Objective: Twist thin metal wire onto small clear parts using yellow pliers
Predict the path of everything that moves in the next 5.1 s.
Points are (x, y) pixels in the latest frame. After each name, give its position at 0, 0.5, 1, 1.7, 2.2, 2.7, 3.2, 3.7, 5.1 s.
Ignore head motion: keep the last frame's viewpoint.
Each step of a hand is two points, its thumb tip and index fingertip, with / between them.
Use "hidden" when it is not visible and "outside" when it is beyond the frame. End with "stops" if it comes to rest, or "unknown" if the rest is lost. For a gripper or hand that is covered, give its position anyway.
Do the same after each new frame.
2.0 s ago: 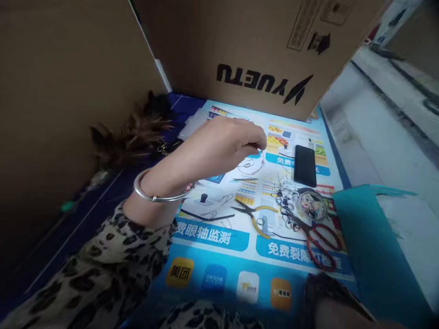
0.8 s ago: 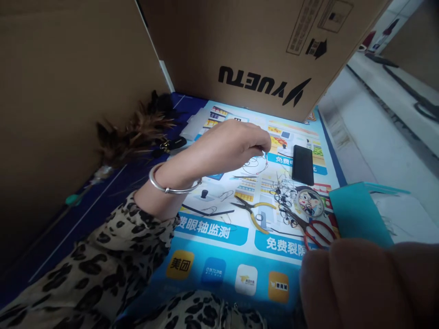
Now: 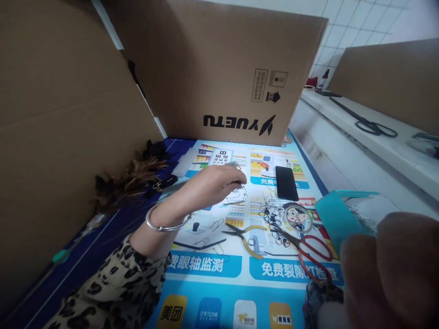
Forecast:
thin metal wire piece with small clear parts: (242, 189) (237, 189) (227, 197) (230, 197) (231, 199) (230, 201) (230, 200) (226, 201) (231, 201)
left hand: (240, 182)/(247, 185) (234, 184)/(241, 186) (226, 194)/(231, 193) (222, 193)/(228, 189) (224, 196)/(225, 197) (224, 196)/(225, 198) (221, 195)/(223, 196) (221, 194)/(223, 196) (224, 195)/(229, 192)

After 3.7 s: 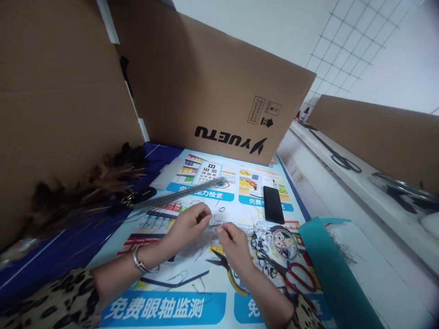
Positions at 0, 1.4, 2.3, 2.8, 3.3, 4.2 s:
left hand: (209, 217)/(210, 219) (212, 219)/(218, 216) (213, 223)/(217, 224) (212, 224)/(215, 226) stops
right hand: (220, 229)/(218, 236) (229, 224)/(228, 229) stops

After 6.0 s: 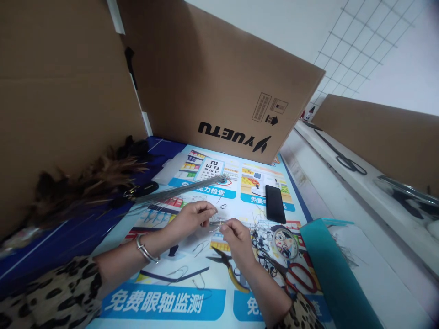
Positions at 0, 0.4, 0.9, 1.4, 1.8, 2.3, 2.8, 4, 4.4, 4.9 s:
right hand: (225, 226)/(224, 232) (222, 226)/(225, 234) (236, 218)/(235, 226) (233, 220)/(231, 227) (230, 222)/(230, 229) (233, 220)/(233, 227) (225, 230)/(228, 236) (227, 222)/(226, 224) (228, 221)/(227, 220) (229, 220)/(233, 217)

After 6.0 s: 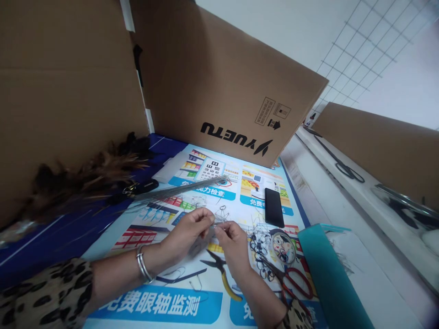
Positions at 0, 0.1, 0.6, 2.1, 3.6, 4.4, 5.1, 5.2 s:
right hand: (219, 229)/(219, 231) (219, 228)/(220, 231) (217, 229)/(222, 230) (228, 224)/(226, 228) (221, 231)/(219, 238) (230, 225)/(228, 227) (229, 225)/(230, 220) (229, 226)/(228, 222)

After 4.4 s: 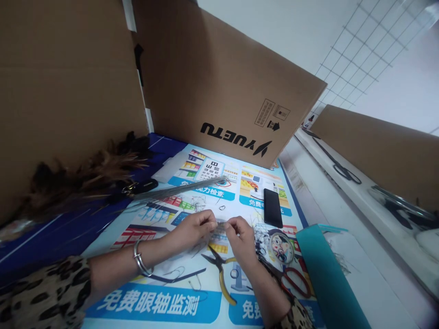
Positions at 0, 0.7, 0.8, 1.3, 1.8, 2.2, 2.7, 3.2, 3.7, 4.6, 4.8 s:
left hand: (216, 223)/(213, 229) (216, 219)/(212, 225) (216, 220)/(212, 226) (215, 218)/(211, 225) (216, 224)/(213, 230) (216, 223)/(212, 229) (217, 224)/(212, 230) (214, 215)/(213, 221) (210, 228)/(215, 222) (213, 226)/(217, 221) (214, 226)/(216, 221)

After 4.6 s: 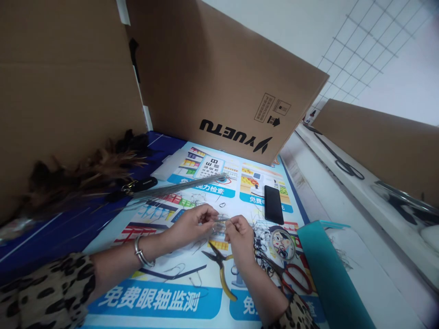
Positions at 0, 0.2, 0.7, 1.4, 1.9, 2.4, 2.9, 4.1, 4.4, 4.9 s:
left hand: (213, 223)/(217, 218) (214, 223)/(216, 218) (213, 218)/(212, 221) (212, 219)/(215, 220) (210, 221)/(214, 222) (210, 222)/(216, 222) (210, 224)/(214, 226) stops
right hand: (229, 222)/(229, 225) (229, 222)/(230, 225) (227, 223)/(228, 228) (225, 225)/(225, 230) (225, 227)/(225, 231) (224, 226)/(224, 231) (223, 227)/(223, 231) stops

